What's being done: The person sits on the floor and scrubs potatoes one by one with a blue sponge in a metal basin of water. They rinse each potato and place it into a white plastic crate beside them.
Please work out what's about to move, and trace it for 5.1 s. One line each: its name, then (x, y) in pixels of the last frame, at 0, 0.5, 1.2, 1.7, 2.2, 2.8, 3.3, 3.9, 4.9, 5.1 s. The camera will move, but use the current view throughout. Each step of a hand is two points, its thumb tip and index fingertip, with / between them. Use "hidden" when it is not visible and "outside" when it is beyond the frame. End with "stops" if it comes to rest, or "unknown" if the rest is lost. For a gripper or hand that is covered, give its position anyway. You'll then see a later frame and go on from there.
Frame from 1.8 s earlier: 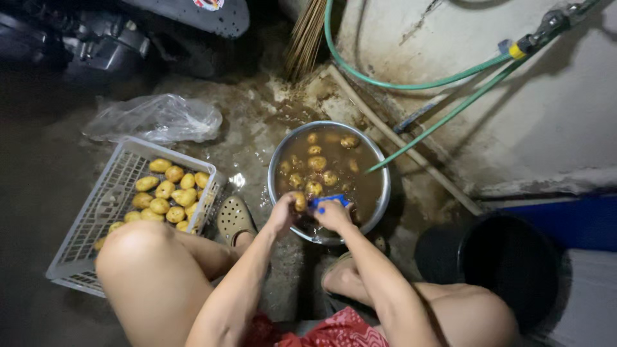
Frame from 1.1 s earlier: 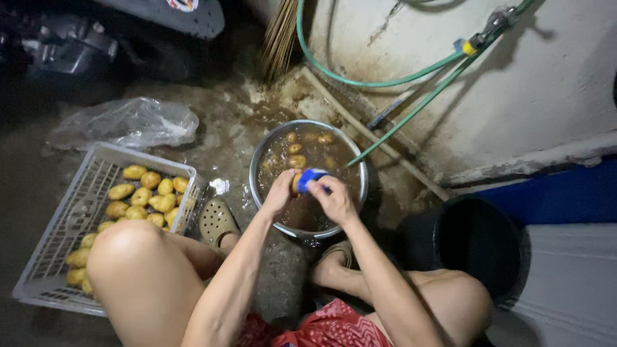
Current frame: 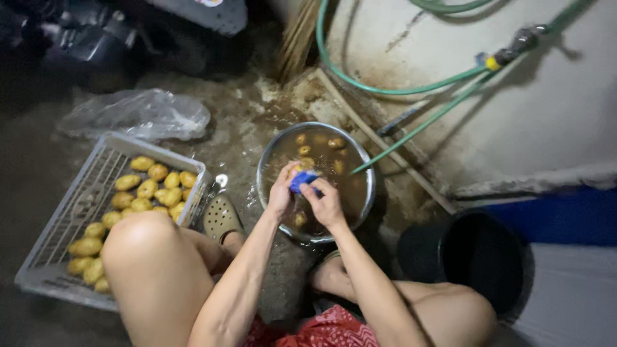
blue scrub brush: (304, 180) (319, 181) (310, 180) (328, 188) (309, 192) (306, 185) (332, 197) (295, 196) (299, 210) (291, 194)
oval yellow potato: (296, 173) (314, 167) (289, 173) (303, 172) (284, 180) (298, 171) (293, 186) (295, 179) (278, 187) (279, 188)
left hand: (295, 165)/(301, 156) (305, 160)/(315, 154) (286, 161)/(292, 161) (293, 164)/(308, 162) (276, 170)/(289, 169) (291, 168)/(301, 174) (286, 169)/(297, 170) (285, 176)/(294, 170) (266, 175)/(283, 175) (269, 177)/(281, 175)
right hand: (313, 181)/(313, 189) (325, 185)/(325, 189) (316, 181)/(312, 189) (320, 184)/(324, 190) (311, 183)/(311, 197) (310, 192)/(313, 192) (314, 196)/(323, 198) (298, 199)/(301, 206) (290, 207)/(299, 213) (297, 198)/(298, 204)

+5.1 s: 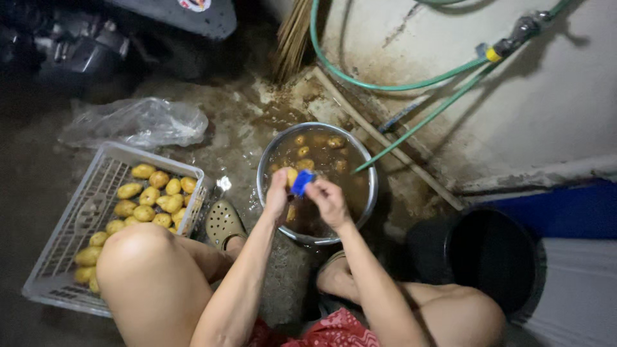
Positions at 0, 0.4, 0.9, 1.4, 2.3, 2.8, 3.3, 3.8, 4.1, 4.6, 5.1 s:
blue scrub brush: (303, 182) (332, 171) (346, 201) (314, 180) (304, 172) (310, 166) (345, 202) (313, 161) (342, 184) (308, 166) (316, 159)
oval yellow potato: (290, 177) (304, 178) (292, 175) (294, 168) (295, 163) (301, 160) (289, 161) (298, 155) (298, 151) (294, 159) (308, 154)
left hand: (280, 167)/(292, 165) (297, 170)/(307, 173) (279, 161)/(299, 164) (286, 159)/(298, 154) (286, 154)/(297, 153) (299, 151)/(308, 152) (276, 152)/(292, 153) (288, 150)/(298, 146) (285, 145)/(306, 147) (283, 151)/(294, 147) (297, 150)/(310, 148)
right hand: (309, 186)/(311, 192) (316, 179)/(322, 179) (319, 212)/(327, 205) (307, 179)/(310, 184) (308, 176)/(315, 181) (317, 169)/(322, 173) (315, 200)/(321, 199) (313, 172)/(316, 177) (324, 182)/(332, 185) (313, 164)/(313, 170) (320, 165)/(324, 170)

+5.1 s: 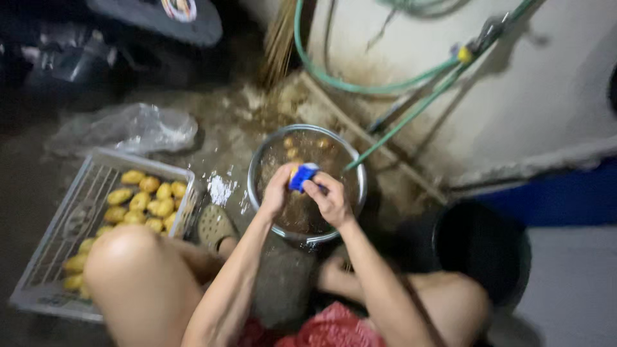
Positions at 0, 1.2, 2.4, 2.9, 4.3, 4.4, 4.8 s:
blue scrub brush: (303, 176) (408, 180) (300, 186) (304, 182) (322, 173) (303, 179) (327, 183)
oval yellow potato: (293, 174) (136, 203) stops
left hand: (284, 168)/(297, 165) (220, 173)/(221, 157) (281, 172)/(294, 168) (289, 169)/(299, 163) (291, 173)/(299, 174) (291, 173)/(298, 175) (286, 175)/(298, 179)
right hand: (306, 182)/(311, 187) (431, 169)/(418, 175) (300, 185)/(305, 189) (308, 184)/(312, 186) (309, 180)/(315, 183) (306, 184)/(313, 186) (312, 184)/(321, 189)

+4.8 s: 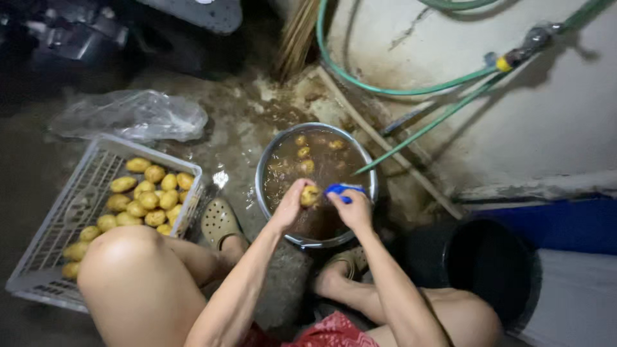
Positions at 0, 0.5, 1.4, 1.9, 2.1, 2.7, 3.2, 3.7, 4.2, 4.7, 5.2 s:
blue scrub brush: (342, 191) (322, 215) (334, 179) (356, 213) (342, 224) (321, 191) (323, 192) (348, 221) (332, 183) (335, 191) (326, 213)
yellow potato with dark spots: (309, 196) (304, 190) (312, 196) (311, 195) (310, 196) (309, 187) (311, 188) (306, 182) (312, 175) (310, 181) (298, 180)
left hand: (302, 180)/(313, 185) (295, 176)/(309, 180) (306, 178)/(317, 178) (302, 179)/(314, 184) (301, 178)/(313, 185) (305, 177)/(314, 176) (308, 175)/(318, 177) (291, 168)/(311, 170) (302, 166)/(318, 167) (294, 174)/(314, 173) (288, 166)/(304, 171)
right hand: (327, 191)/(336, 195) (318, 213)/(323, 213) (317, 195)/(327, 195) (335, 225)/(343, 219) (314, 230)/(323, 219) (321, 204)/(326, 203) (332, 199)/(333, 197) (318, 221)/(329, 217) (329, 190)/(331, 198) (328, 193)/(333, 196) (321, 201)/(321, 211)

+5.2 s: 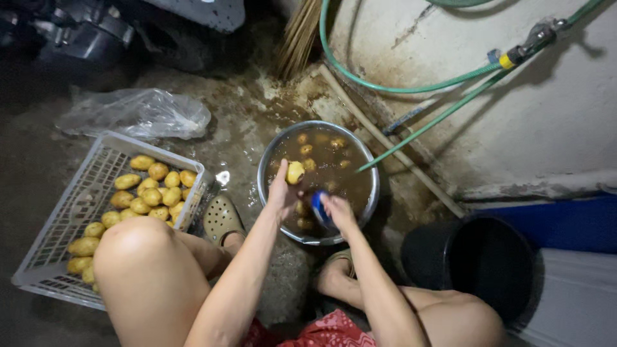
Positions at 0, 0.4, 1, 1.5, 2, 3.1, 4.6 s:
blue scrub brush: (321, 206) (330, 175) (339, 185) (339, 197) (337, 203) (332, 199) (318, 173)
yellow potato with dark spots: (294, 173) (302, 176) (305, 175) (304, 168) (303, 164) (310, 160) (306, 168)
left hand: (283, 159)/(300, 164) (294, 164)/(307, 170) (294, 162)/(312, 166) (288, 155)/(314, 161) (283, 152)/(304, 151) (304, 162)/(310, 142) (302, 157)/(313, 164)
right hand: (317, 194)/(316, 204) (319, 187)/(322, 185) (336, 185)/(340, 195) (335, 190)/(336, 203) (332, 195)/(336, 211) (323, 195)/(330, 204) (319, 174)/(326, 175)

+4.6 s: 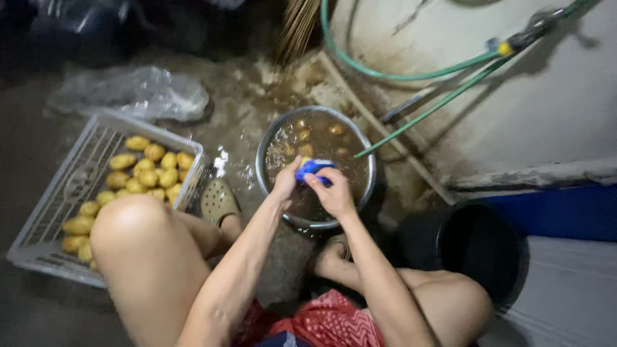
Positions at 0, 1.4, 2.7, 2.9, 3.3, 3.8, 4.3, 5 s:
blue scrub brush: (315, 171) (337, 167) (348, 203) (338, 178) (336, 167) (338, 169) (338, 185) (331, 166)
yellow potato with dark spots: (304, 165) (317, 174) (315, 178) (311, 171) (319, 163) (321, 163) (316, 165) (312, 162)
left hand: (299, 154)/(310, 161) (310, 152)/(324, 169) (309, 159)/(321, 174) (304, 157)/(314, 156) (315, 155)/(320, 151) (309, 154)/(317, 147) (301, 153)/(313, 152) (305, 155)/(308, 149)
right hand: (316, 172)/(323, 173) (333, 181)/(337, 179) (317, 211)/(327, 206) (348, 173)/(345, 188) (350, 168)/(341, 178) (354, 172)/(346, 179) (337, 181)/(341, 192) (338, 169)/(335, 181)

